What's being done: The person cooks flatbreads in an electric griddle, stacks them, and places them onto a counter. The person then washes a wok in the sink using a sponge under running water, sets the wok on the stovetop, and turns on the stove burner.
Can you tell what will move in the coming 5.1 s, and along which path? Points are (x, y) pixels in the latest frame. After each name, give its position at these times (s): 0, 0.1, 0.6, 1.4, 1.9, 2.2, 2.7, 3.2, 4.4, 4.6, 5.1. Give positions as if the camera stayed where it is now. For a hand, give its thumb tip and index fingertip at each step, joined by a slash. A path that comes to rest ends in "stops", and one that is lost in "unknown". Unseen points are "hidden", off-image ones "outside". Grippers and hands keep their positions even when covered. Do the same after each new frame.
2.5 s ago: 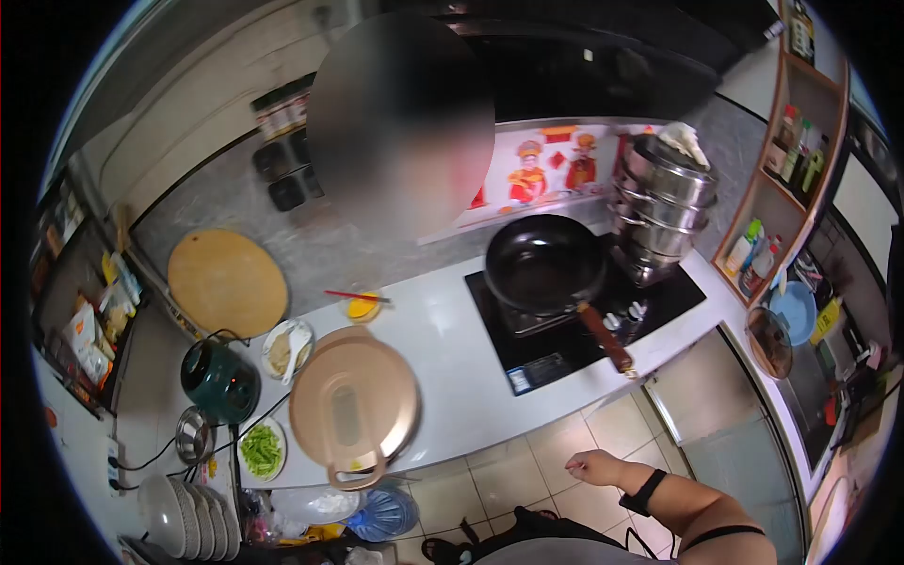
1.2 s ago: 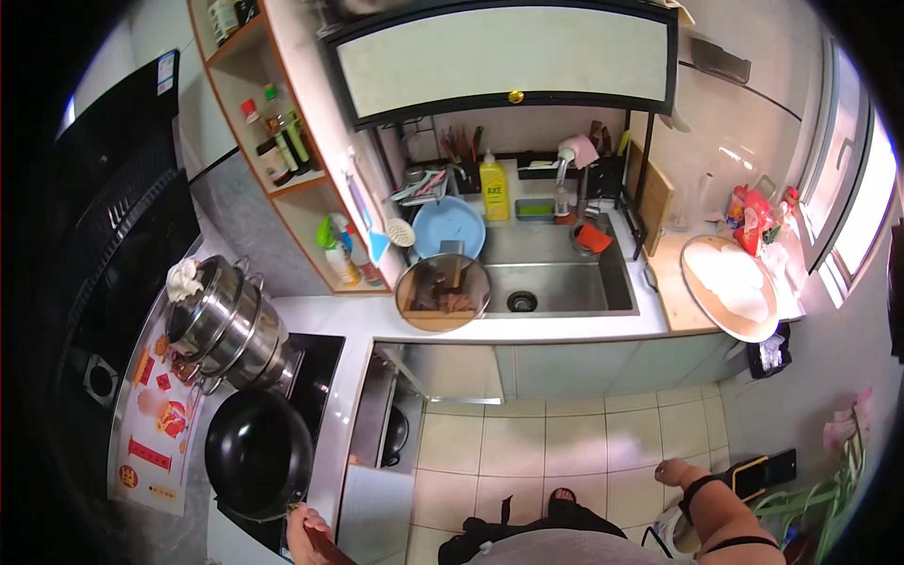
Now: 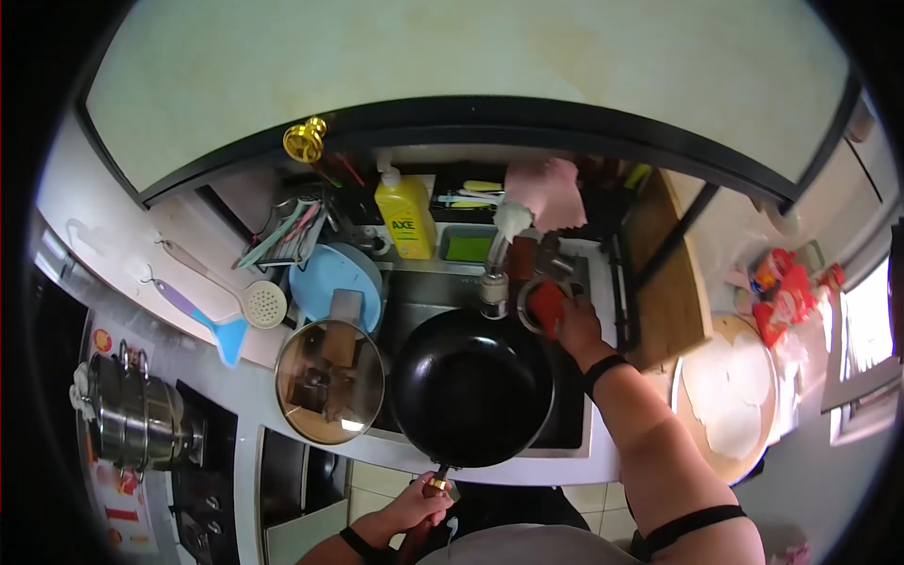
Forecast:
orange sponge: (548, 305) (543, 298) (545, 276) (491, 392) (439, 410) (497, 372) (499, 369) (476, 336) (485, 324) (487, 325) (421, 382)
left hand: (448, 502)/(447, 489) (457, 500)/(453, 488) (458, 498)/(455, 485) (464, 501)/(459, 486) (466, 502)/(461, 488) (468, 504)/(464, 489) (470, 509)/(465, 489) (468, 509)/(461, 487) (469, 511)/(465, 489) (468, 510)/(463, 486) (465, 511)/(459, 485)
right hand: (560, 322)/(566, 303) (548, 315)/(558, 290) (551, 294)/(560, 277) (499, 391)/(495, 368) (465, 431)/(444, 419) (508, 399)/(494, 388) (509, 395)/(496, 382) (487, 366)/(474, 355) (485, 350)/(476, 335) (481, 347)/(481, 331) (443, 406)/(425, 400)

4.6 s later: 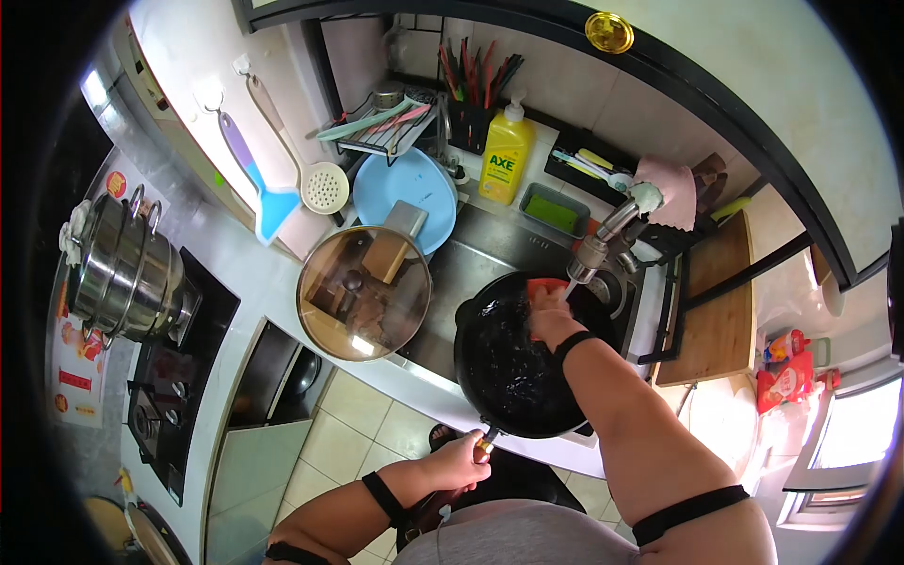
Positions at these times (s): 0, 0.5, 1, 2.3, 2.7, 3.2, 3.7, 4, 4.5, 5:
orange sponge: (545, 290) (467, 323) (553, 359) (538, 346) (471, 359) (567, 346) (523, 433) (592, 385) (513, 408) (562, 334)
right hand: (534, 309)/(538, 293) (486, 353)/(467, 342) (562, 388)/(541, 373) (546, 380)/(525, 357) (482, 390)/(464, 361) (563, 378)/(551, 355) (508, 430)/(506, 433) (596, 406)/(589, 391) (513, 419)/(495, 404) (554, 349)/(553, 341)

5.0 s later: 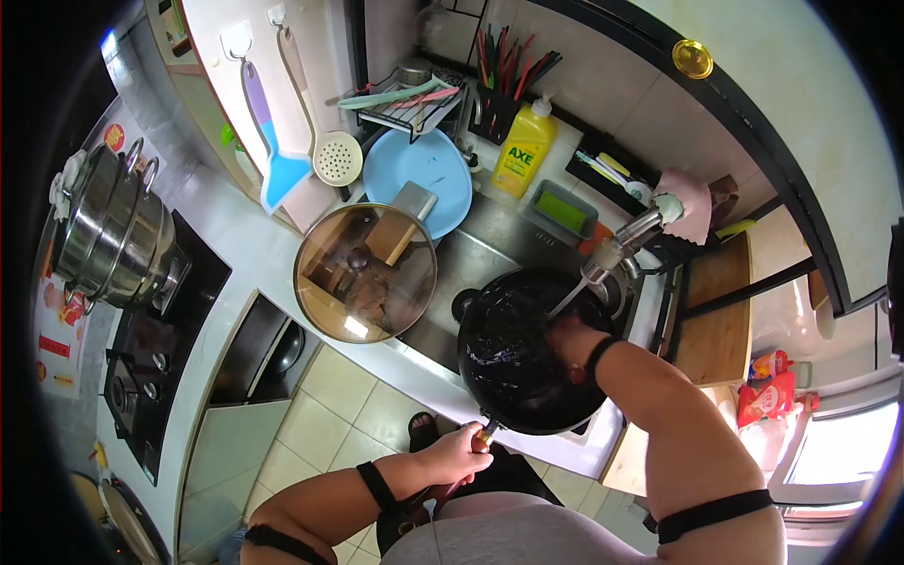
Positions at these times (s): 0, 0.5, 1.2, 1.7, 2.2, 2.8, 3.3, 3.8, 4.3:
black wok with wooden handle: (535, 350) (544, 356) (579, 390) (596, 394) (575, 348) (537, 352) (539, 353) (533, 354) (528, 356)
orange sponge: (564, 332) (574, 404) (583, 361) (572, 343) (599, 365) (573, 362) (538, 391) (546, 333) (512, 282)
left hand: (493, 458)/(484, 445) (498, 442)/(493, 433) (482, 464)/(496, 431) (494, 471)/(515, 446) (491, 454)/(510, 437) (476, 468)/(478, 445) (474, 473)/(471, 439) (468, 471)/(462, 436) (471, 471)/(465, 432)
right hand: (555, 346)/(554, 338) (565, 404)/(594, 408) (579, 360)/(614, 370) (567, 341)/(608, 343) (597, 371)/(627, 371) (566, 367)/(582, 359) (538, 407)/(522, 392) (553, 364)/(540, 343) (510, 317)/(512, 304)

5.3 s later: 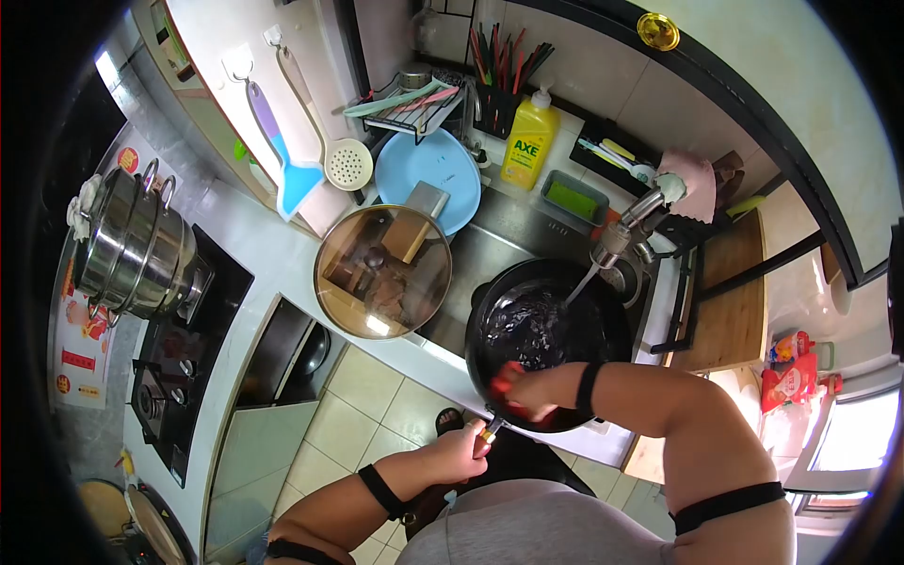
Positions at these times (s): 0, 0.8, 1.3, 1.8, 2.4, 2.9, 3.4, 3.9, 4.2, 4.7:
black wok with wooden handle: (548, 345) (547, 344) (550, 344) (549, 340) (556, 328) (518, 279) (486, 262) (494, 267) (541, 296) (566, 315)
orange sponge: (511, 386) (511, 406) (601, 331) (615, 313) (627, 334) (605, 334) (590, 325) (573, 201) (562, 202) (562, 202)
left hand: (488, 461)/(484, 429) (488, 464)/(483, 430) (487, 460)/(486, 433) (499, 438)/(496, 440) (528, 420)/(519, 417) (486, 413)/(473, 408) (458, 408)/(443, 398) (483, 415)/(474, 410) (519, 416)/(514, 411) (519, 430)/(515, 424)
right hand: (534, 409)/(525, 398) (510, 412)/(514, 411) (614, 347)/(606, 334) (621, 329)/(629, 309) (632, 337)/(640, 320) (606, 330)/(611, 330) (595, 318)/(600, 318) (593, 213)/(598, 197) (614, 233)/(613, 229) (628, 330)/(629, 327)

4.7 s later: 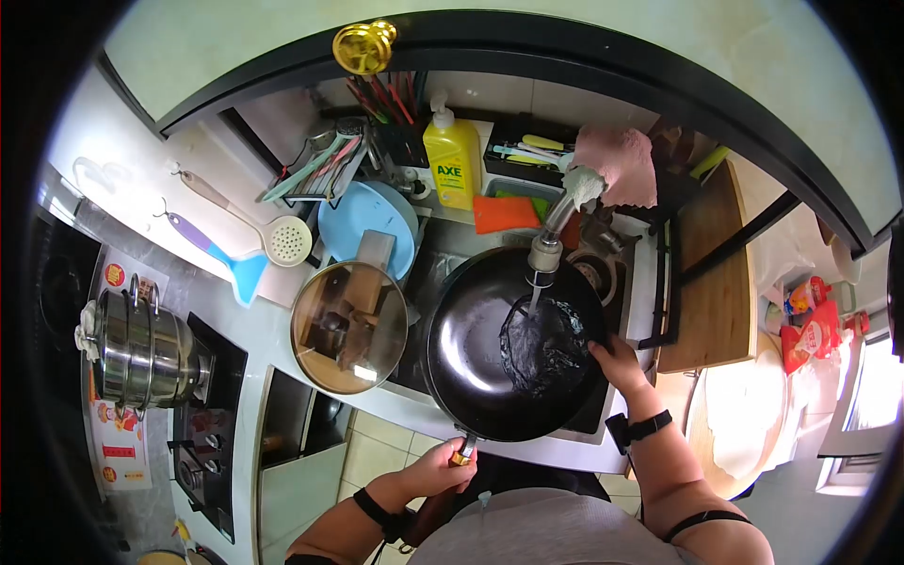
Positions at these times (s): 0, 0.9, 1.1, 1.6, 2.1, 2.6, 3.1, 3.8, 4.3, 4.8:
black wok with wooden handle: (516, 343) (502, 355) (484, 342) (429, 313) (444, 341) (437, 380) (437, 389) (209, 518) (154, 513) (144, 490)
left hand: (476, 470)/(473, 464) (453, 465)/(459, 455) (450, 463)/(453, 451) (432, 453)/(422, 442) (405, 477)/(388, 456) (394, 509)/(379, 488) (403, 515)/(388, 494) outside (191, 547)/(187, 540) (172, 523)/(171, 518)
right hand: (595, 340)/(601, 333) (584, 356)/(589, 354) (563, 344)/(564, 343) (522, 305)/(519, 305) (620, 264)/(629, 253) (620, 252)/(631, 236) (584, 335)/(587, 311) (400, 478)/(398, 465) (364, 461)/(370, 455) (363, 428)/(367, 425)

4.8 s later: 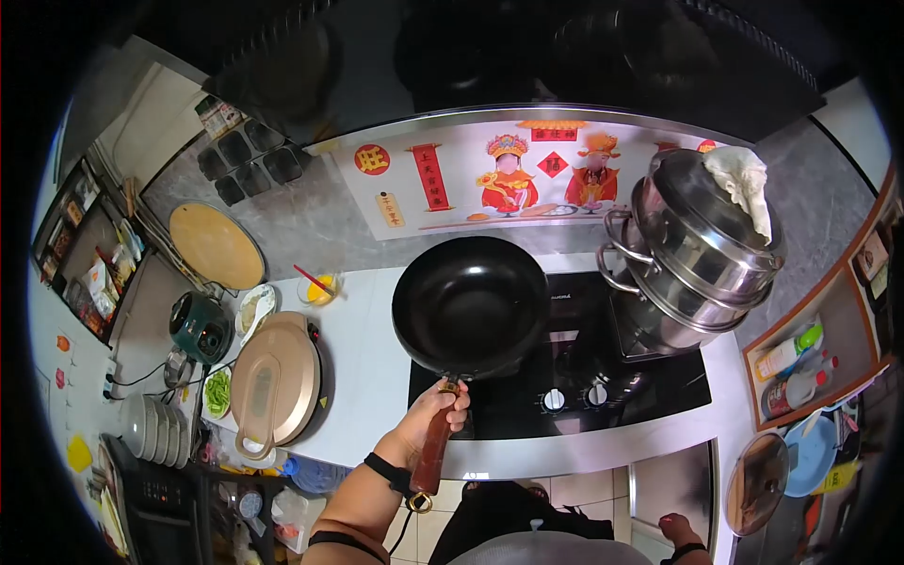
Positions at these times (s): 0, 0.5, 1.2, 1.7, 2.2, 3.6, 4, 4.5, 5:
black wok with wooden handle: (470, 307) (449, 303) (450, 328) (473, 344) (500, 348) (433, 310) (439, 316) stops
left hand: (453, 400)/(460, 391) (435, 402)/(443, 390) (418, 470)/(422, 431) (417, 474)/(418, 433) (414, 496)/(402, 452) (403, 492)/(401, 442) (393, 490)/(385, 449) (392, 486)/(391, 457) (395, 485)/(393, 457)
right hand: (663, 525)/(662, 525) (622, 548)/(624, 546) (628, 557)/(627, 555) (675, 556)/(669, 558) (771, 548)/(779, 548) (557, 405)/(561, 402) stops

